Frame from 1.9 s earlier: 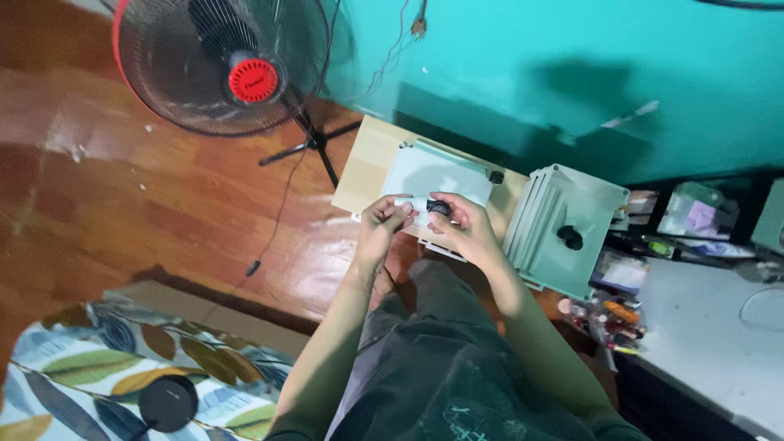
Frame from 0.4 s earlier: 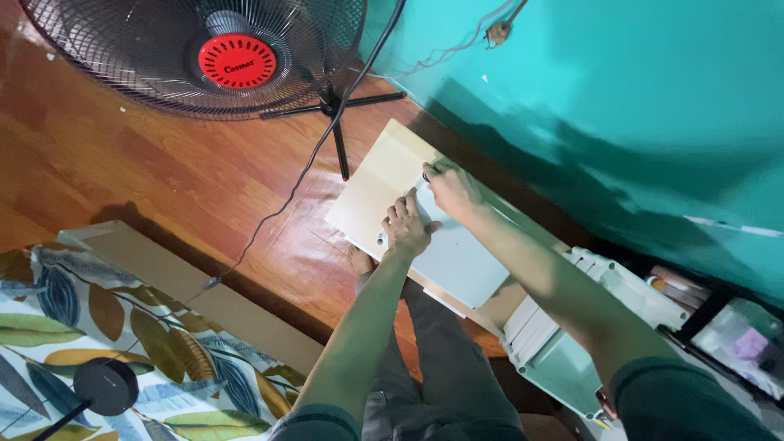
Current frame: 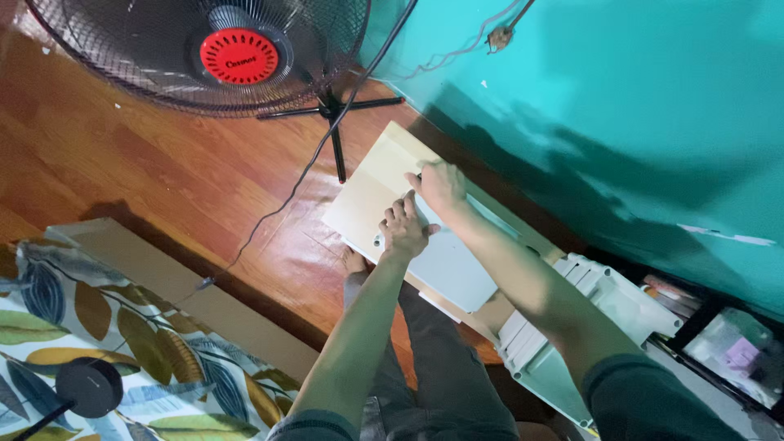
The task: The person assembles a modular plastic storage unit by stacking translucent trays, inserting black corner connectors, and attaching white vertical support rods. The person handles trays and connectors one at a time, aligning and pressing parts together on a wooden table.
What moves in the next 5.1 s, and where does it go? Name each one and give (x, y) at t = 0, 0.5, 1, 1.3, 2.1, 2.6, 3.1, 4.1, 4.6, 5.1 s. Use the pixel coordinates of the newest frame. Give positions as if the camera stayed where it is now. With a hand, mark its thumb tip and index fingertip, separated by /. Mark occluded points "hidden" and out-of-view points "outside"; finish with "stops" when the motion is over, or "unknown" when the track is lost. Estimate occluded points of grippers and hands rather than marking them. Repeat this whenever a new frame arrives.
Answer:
left hand: (438, 227)/(408, 190) (440, 228)/(409, 191) (439, 226)/(408, 192) (439, 227)/(408, 192) (438, 230)/(409, 193) (439, 233)/(410, 194) (438, 234)/(409, 194) (427, 235)/(398, 202) (421, 279)/(421, 300) (480, 389)/(477, 396)
right hand: (406, 179)/(424, 177) (415, 171)/(433, 167) (425, 177)/(433, 177) (424, 189)/(423, 174) (421, 179)/(436, 181) (423, 182)/(434, 181) (433, 185)/(430, 176) (465, 249)/(461, 258) (500, 319)/(489, 324) (537, 433)/(522, 436)

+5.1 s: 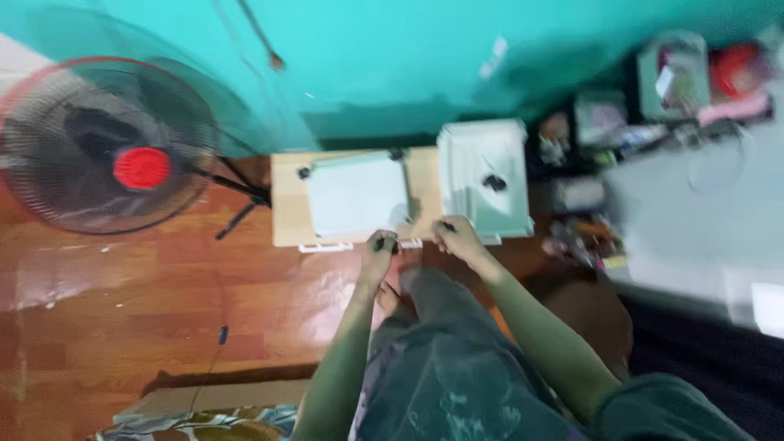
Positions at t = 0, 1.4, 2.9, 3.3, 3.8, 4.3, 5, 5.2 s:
black caster wheel with white stem: (499, 185) (493, 192) (389, 246) (398, 248) (423, 244) (418, 235) (416, 234) (411, 229)
left hand: (392, 233)/(397, 239) (490, 197)/(492, 202) (384, 254)/(382, 241) (396, 246)/(390, 237) (400, 244)/(398, 241) (401, 211)/(391, 188) (400, 222)/(398, 194) (400, 222)/(398, 193)
right hand: (436, 224)/(434, 236) (507, 185)/(509, 171) (406, 229)/(413, 238) (405, 272)/(402, 240) (423, 243)/(429, 229) (419, 229)/(422, 222) (414, 226)/(418, 221) (411, 224)/(414, 221)

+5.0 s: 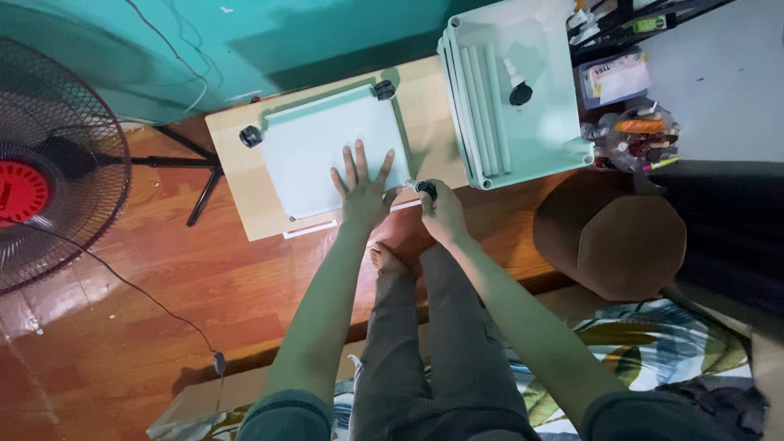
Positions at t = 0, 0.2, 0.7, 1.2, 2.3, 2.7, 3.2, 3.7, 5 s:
black caster wheel with white stem: (425, 189) (417, 183) (419, 180) (402, 182) (407, 182) (408, 186) (411, 183) (405, 184) (412, 178)
left hand: (402, 190)/(392, 153) (401, 189)/(391, 151) (397, 205)/(392, 150) (395, 208)/(391, 150) stops
right hand: (422, 193)/(427, 183) (417, 190)/(420, 182) (418, 205)/(410, 183) (392, 203)/(400, 171) (398, 190)/(399, 169) (401, 172)/(420, 187) (406, 172)/(424, 182) (395, 177)/(416, 187) (411, 166)/(431, 194)

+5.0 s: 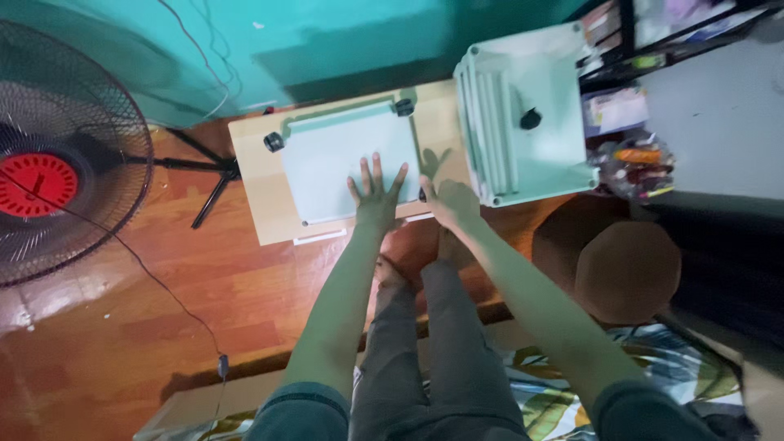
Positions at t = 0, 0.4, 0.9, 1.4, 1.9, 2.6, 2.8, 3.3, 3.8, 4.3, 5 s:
black caster wheel with white stem: (529, 118) (529, 118) (529, 118) (529, 118) (529, 118) (546, 119) (553, 118) (499, 179) (349, 291) (306, 307) (296, 265)
left hand: (405, 225)/(404, 166) (416, 203)/(400, 161) (405, 228)/(421, 231) (493, 200)/(496, 201) (526, 156)/(530, 159) (518, 149)/(522, 152) (518, 144)/(520, 145) (498, 194)/(492, 175) (350, 318)/(330, 295) (300, 333)/(287, 316) (298, 268)/(286, 267)
right hand: (423, 181)/(441, 209) (462, 201)/(459, 215) (500, 224)/(491, 229) (579, 199)/(568, 209) (567, 154)/(561, 159) (539, 120)/(552, 122) (549, 121)/(556, 128) (520, 185)/(508, 180) (367, 279)/(362, 266) (316, 312)/(317, 307) (299, 226)/(277, 214)

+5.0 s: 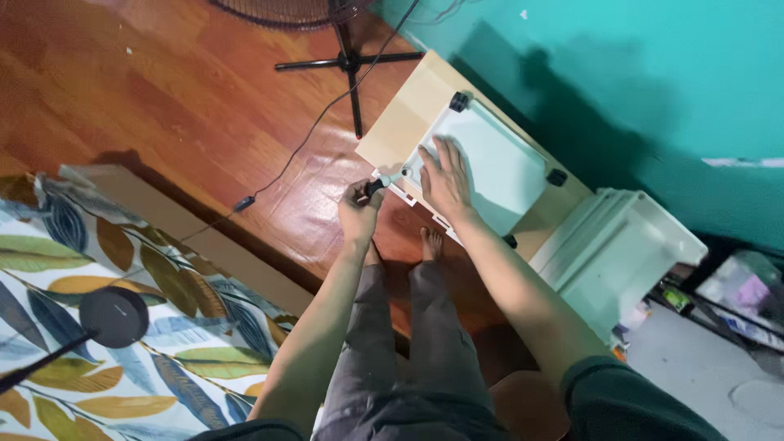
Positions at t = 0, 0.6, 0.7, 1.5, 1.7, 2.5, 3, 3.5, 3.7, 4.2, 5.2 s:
black caster wheel with white stem: (376, 186) (396, 179) (398, 176) (400, 174) (403, 172) (398, 173) (399, 166) (403, 171) (396, 169) (402, 165) (398, 170)
left hand: (380, 191)/(370, 181) (399, 184)/(390, 168) (401, 182)/(394, 164) (400, 177)/(385, 157) (411, 174)/(403, 173) (402, 193)/(406, 179) (404, 181)/(403, 173) (411, 177)/(407, 176) (413, 187)/(404, 171) (416, 186)/(411, 173) (403, 175)/(397, 175)

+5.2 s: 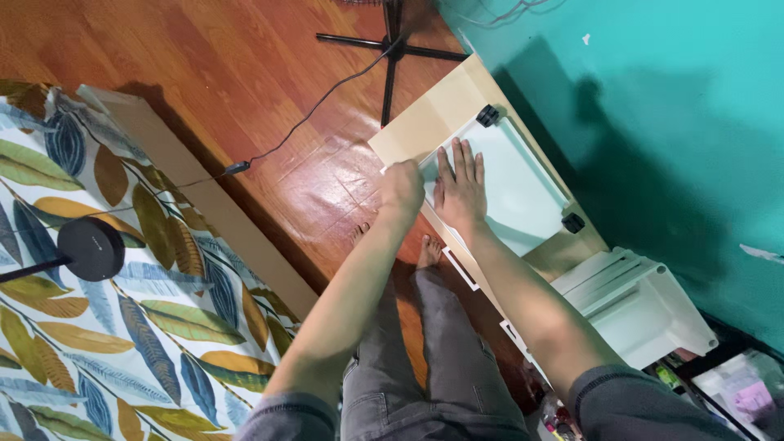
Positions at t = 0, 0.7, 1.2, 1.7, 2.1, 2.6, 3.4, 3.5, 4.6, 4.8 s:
white plastic tray: (500, 186) (500, 186) (500, 186) (500, 186) (500, 186) (495, 220) (698, 279) (708, 286) (596, 270) (545, 254)
black caster wheel with white stem: (488, 116) (488, 116) (488, 116) (488, 116) (488, 116) (485, 145) (546, 170) (528, 195) hidden hidden
black caster wheel with white stem: hidden hidden (506, 291) (506, 291) (506, 291) (499, 294) (740, 418) hidden hidden hidden
black caster wheel with white stem: (414, 173) (412, 173) (412, 173) (412, 173) (410, 182) (409, 194) (547, 193) hidden hidden hidden
left hand: (418, 178)/(412, 176) (416, 201)/(423, 163) (419, 206)/(422, 193) (478, 253)/(480, 249) (483, 219)/(481, 218) (482, 177)/(470, 173) (615, 161)/(637, 155) (627, 177)/(649, 164) (533, 239)/(558, 208) (503, 214)/(514, 204)
right hand: (438, 186)/(443, 149) (453, 188)/(457, 155) (512, 273)/(512, 257) (579, 340)/(573, 323) (551, 312)/(546, 301) (531, 273)/(526, 273) outside outside (655, 383)/(670, 366) (593, 336)/(610, 323)

